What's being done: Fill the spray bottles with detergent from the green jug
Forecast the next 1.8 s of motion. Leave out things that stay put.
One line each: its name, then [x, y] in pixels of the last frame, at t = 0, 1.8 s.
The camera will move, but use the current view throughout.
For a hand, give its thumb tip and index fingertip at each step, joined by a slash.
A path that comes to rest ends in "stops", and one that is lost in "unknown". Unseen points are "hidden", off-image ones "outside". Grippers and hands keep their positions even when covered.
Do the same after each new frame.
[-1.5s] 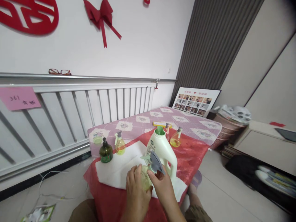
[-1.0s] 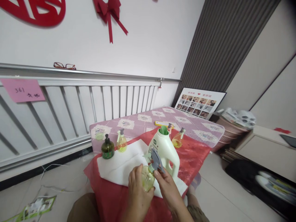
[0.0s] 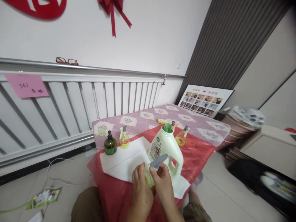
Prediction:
grey and green spray head: [158, 162] [148, 157]
left hand: [149, 179]/[143, 164] [147, 183]/[139, 160]
right hand: [151, 165]/[155, 166] [160, 167]/[159, 164]

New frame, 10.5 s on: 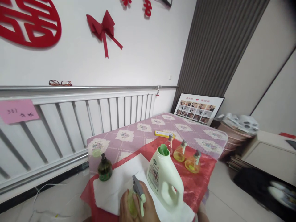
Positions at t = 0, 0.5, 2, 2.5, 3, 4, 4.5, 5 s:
yellow spray bottle: [133, 202] [135, 200] hidden hidden [134, 202] [133, 198] [131, 197] [131, 196]
grey and green spray head: [138, 189] [157, 151] [121, 173] stops
pale green detergent jug: [165, 178] [165, 178] [165, 178] [165, 178] [165, 178] [166, 170] [175, 196] [174, 199]
left hand: [133, 204]/[127, 191] [135, 211]/[127, 191] unknown
right hand: [135, 194]/[134, 182] [144, 154]/[142, 152] unknown

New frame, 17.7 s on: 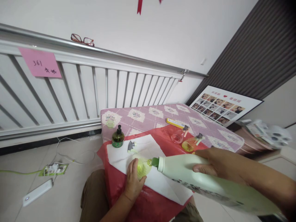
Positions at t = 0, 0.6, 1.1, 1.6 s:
pale green detergent jug: [201, 178] [201, 177] [202, 177] [199, 183]
right hand: [192, 166]/[202, 169] [192, 165]/[201, 168] [193, 164]/[200, 167] [195, 176]/[198, 174]

